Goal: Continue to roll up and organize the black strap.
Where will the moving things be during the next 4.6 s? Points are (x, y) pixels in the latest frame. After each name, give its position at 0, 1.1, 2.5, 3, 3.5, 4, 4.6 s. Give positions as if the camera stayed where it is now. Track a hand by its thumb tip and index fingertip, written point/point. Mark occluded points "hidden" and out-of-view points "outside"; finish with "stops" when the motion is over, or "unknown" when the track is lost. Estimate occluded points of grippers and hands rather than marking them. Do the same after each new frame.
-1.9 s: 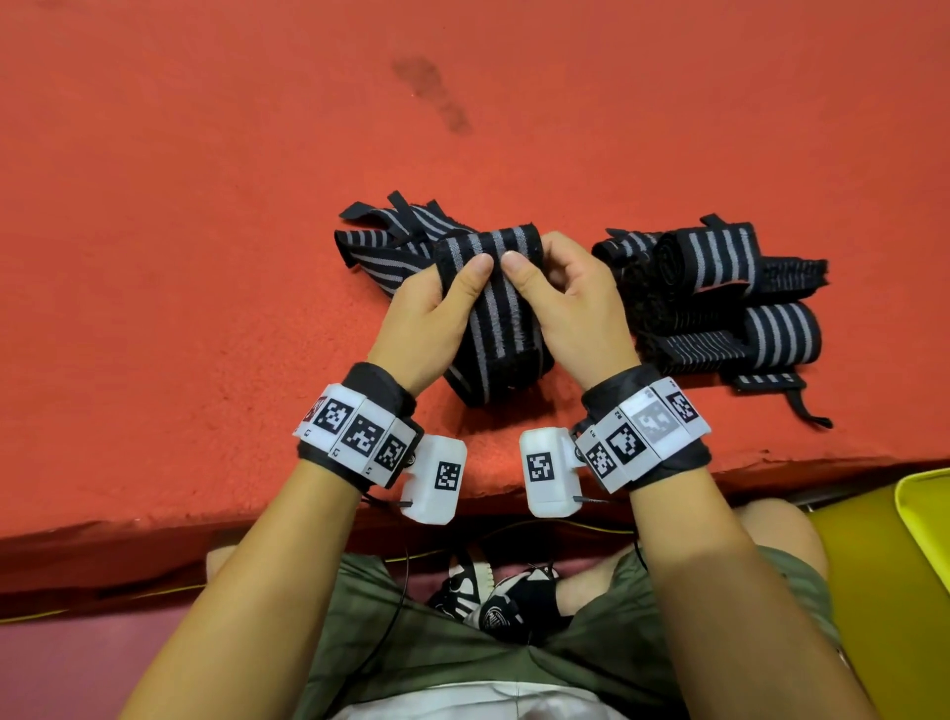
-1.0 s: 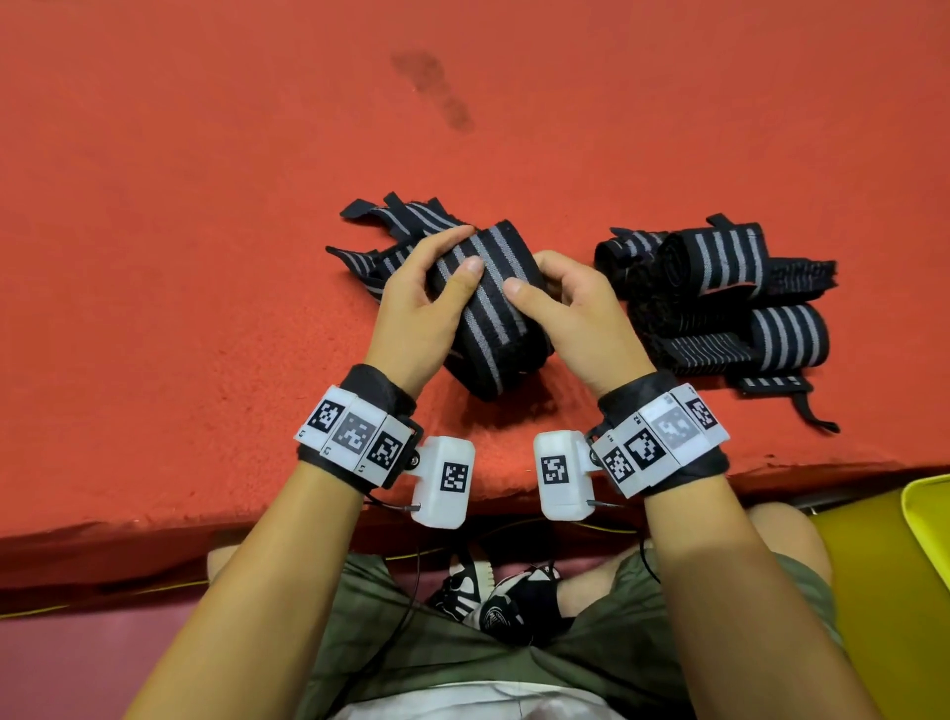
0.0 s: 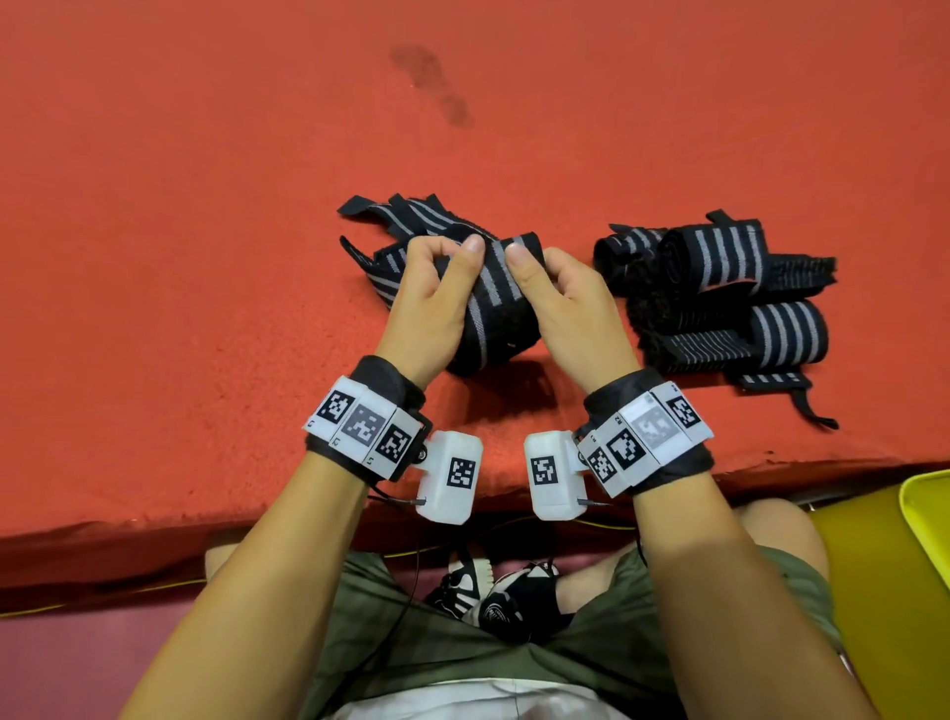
black strap with gray stripes: (494, 297) (493, 294) (488, 288) (487, 283) (489, 286) (499, 283) (515, 282)
left hand: (476, 239)/(468, 258) (505, 283)/(502, 289) (478, 255)/(478, 244) (476, 228)/(467, 244) (489, 243)/(480, 257) (464, 224)/(501, 267) (491, 224)/(492, 237)
right hand: (507, 250)/(535, 304) (515, 246)/(516, 243) (506, 242)/(527, 272) (504, 259)/(509, 243) (504, 269)/(508, 237) (508, 272)/(512, 250) (522, 245)/(518, 269)

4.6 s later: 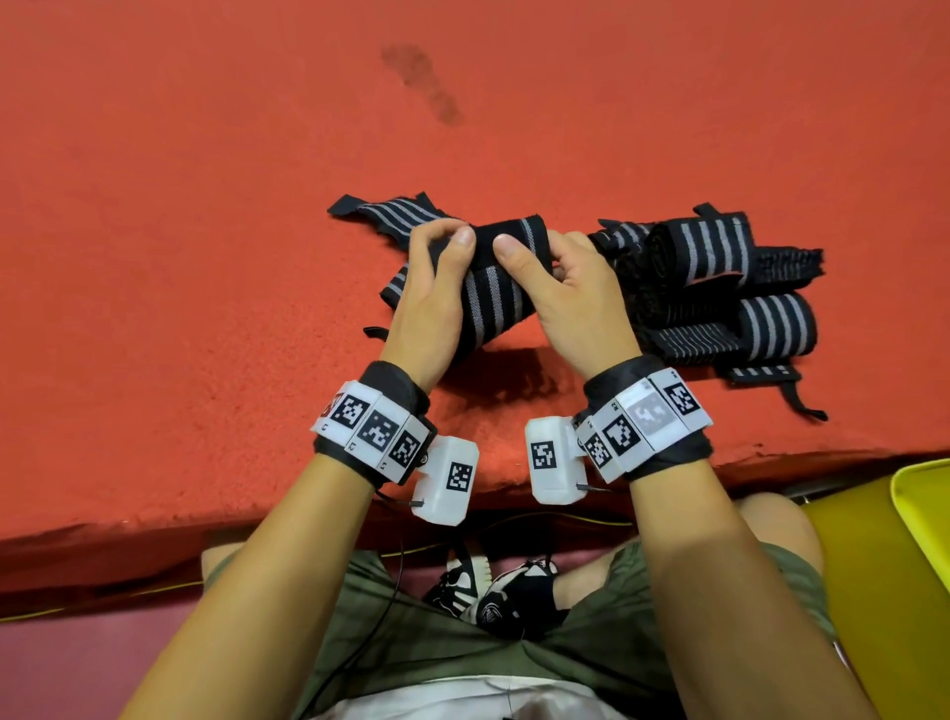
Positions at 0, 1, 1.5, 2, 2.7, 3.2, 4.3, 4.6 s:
black strap with gray stripes: (497, 278) (490, 284) (485, 277) (479, 270) (470, 273) (454, 264) (478, 291) (476, 291)
left hand: (471, 221)/(474, 234) (482, 262)/(473, 261) (457, 223)/(463, 240) (468, 247)/(471, 238) (460, 232)/(440, 239) (459, 236)/(440, 248) (478, 259)/(457, 244) (477, 253)/(458, 241)
right hand: (504, 241)/(502, 265) (499, 258)/(503, 246) (491, 267)/(511, 245) (507, 246)/(502, 266) (486, 269)/(477, 236) (503, 331)/(478, 234) (539, 234)/(506, 220) (535, 232)/(499, 213)

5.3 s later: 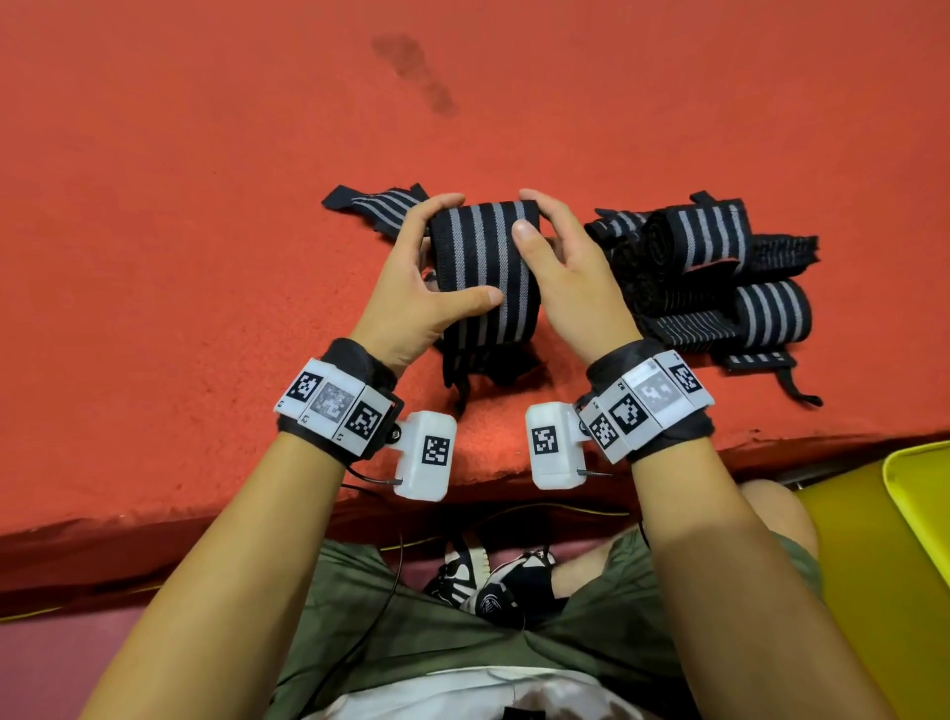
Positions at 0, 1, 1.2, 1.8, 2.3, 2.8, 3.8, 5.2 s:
black strap with gray stripes: (487, 275) (487, 266) (493, 260) (522, 255) (554, 260) (604, 288) stops
black strap with gray stripes: (383, 209) (383, 209) (383, 209) (383, 209) (383, 209) (383, 209) (479, 229) (395, 251)
left hand: (495, 297)/(461, 213) (487, 249)/(474, 239) (490, 250)/(483, 240) (523, 255)/(506, 258) (586, 286)/(528, 249) (607, 332)/(601, 269) (485, 272)/(465, 260) (403, 264)/(393, 260)
right hand: (517, 222)/(512, 196) (506, 245)/(504, 227) (518, 235)/(512, 237) (560, 229)/(544, 237) (588, 284)/(569, 267) (628, 282)/(621, 271) (491, 267)/(486, 243) (438, 283)/(450, 283)

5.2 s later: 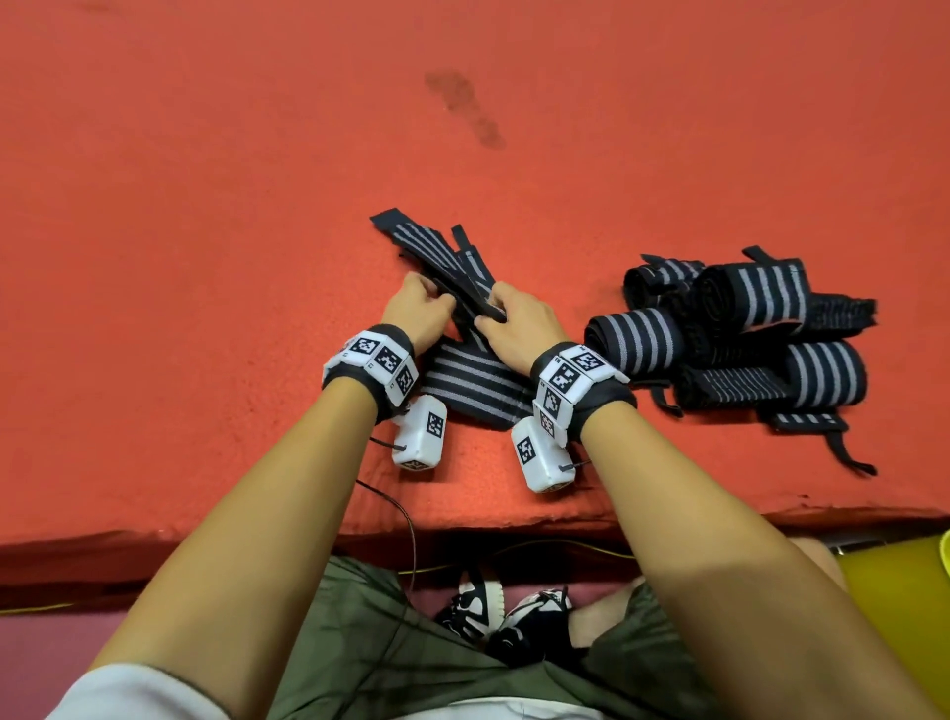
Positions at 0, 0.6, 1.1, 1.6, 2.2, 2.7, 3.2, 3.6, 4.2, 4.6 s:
black strap with gray stripes: (463, 304) (431, 261) (432, 278) (418, 250) (493, 362) (555, 359) (580, 353) (593, 360) (643, 311) hidden
left hand: (447, 298)/(438, 293) (404, 254)/(402, 243) (388, 228)/(381, 232) (415, 225)/(414, 226) (498, 295)/(492, 303) (499, 373)/(497, 349) (545, 411)/(538, 391) (504, 320)/(513, 315) (526, 264)/(524, 235) (530, 275)/(553, 271)
right hand: (481, 319)/(494, 320) (437, 270)/(444, 269) unknown

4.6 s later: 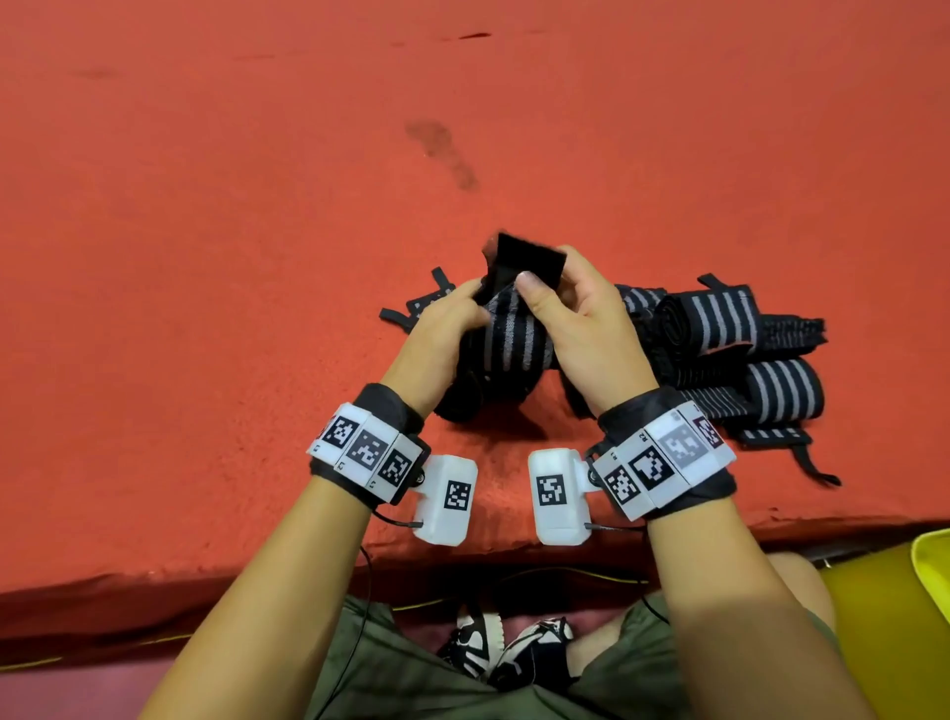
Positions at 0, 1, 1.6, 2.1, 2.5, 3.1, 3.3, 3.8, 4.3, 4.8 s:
black strap with gray stripes: (508, 330) (492, 341) (493, 346) (499, 356) (508, 355) (501, 367) (498, 362) (503, 362) (499, 363) (499, 341)
left hand: (495, 311)/(518, 306) (466, 313)/(494, 318) (482, 328)/(495, 313) (490, 318)/(498, 302) (493, 317)/(504, 295) (481, 332)/(506, 315) (465, 334)/(508, 314) (494, 327)/(492, 299) (493, 328)/(497, 297) (476, 338)/(491, 294)
right hand: (522, 275)/(513, 270) (508, 320)/(503, 292) (504, 320)/(515, 306) (504, 309)/(497, 299) (521, 307)/(510, 283) (517, 319)/(507, 311) (515, 315)/(499, 300) (514, 312)/(509, 297) (517, 321)/(509, 311) (524, 322)/(522, 294)

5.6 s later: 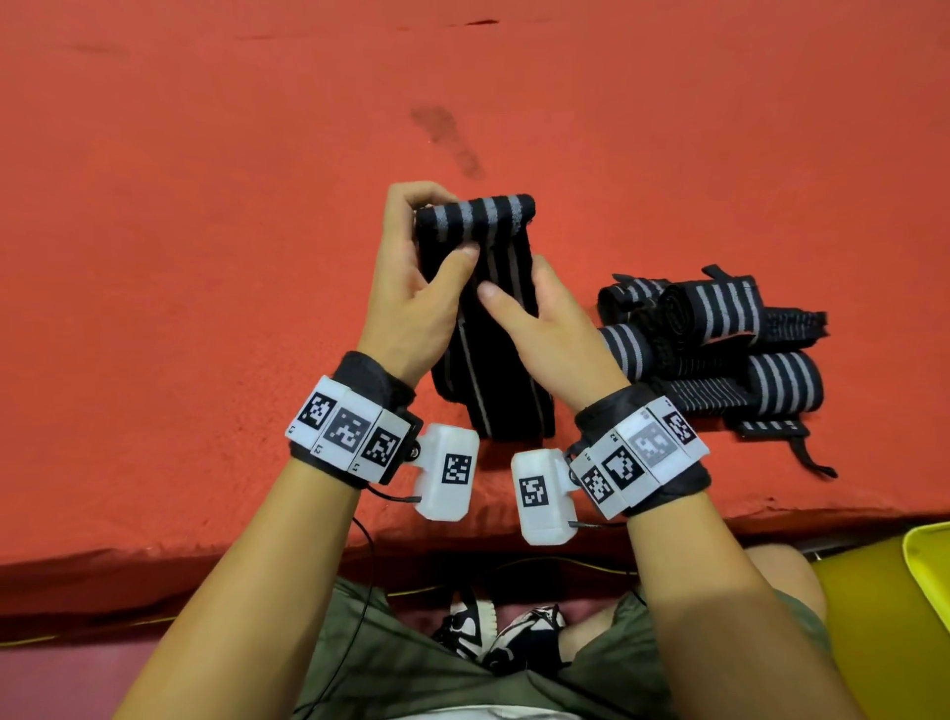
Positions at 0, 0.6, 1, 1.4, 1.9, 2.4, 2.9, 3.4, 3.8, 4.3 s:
black strap with gray stripes: (487, 312) (497, 339) (499, 333) (506, 345) (502, 340) (509, 330) (509, 312) (507, 310) (510, 297) (508, 298)
left hand: (463, 255)/(452, 217) (478, 321)/(473, 258) (482, 281)/(459, 233) (492, 318)/(496, 271) (494, 279)/(491, 289) (481, 321)/(500, 260) (492, 299)/(509, 303) (506, 342)/(506, 323) (488, 290)/(496, 263) (455, 326)/(473, 264)
right hand: (487, 283)/(487, 267) (505, 271)/(500, 282) (509, 271)/(497, 270) (537, 262)/(515, 289) (522, 292)/(510, 270) (541, 266)/(521, 257) (541, 270)/(544, 246) (536, 266)/(545, 240) (546, 254)/(557, 225) (535, 262)/(560, 218)

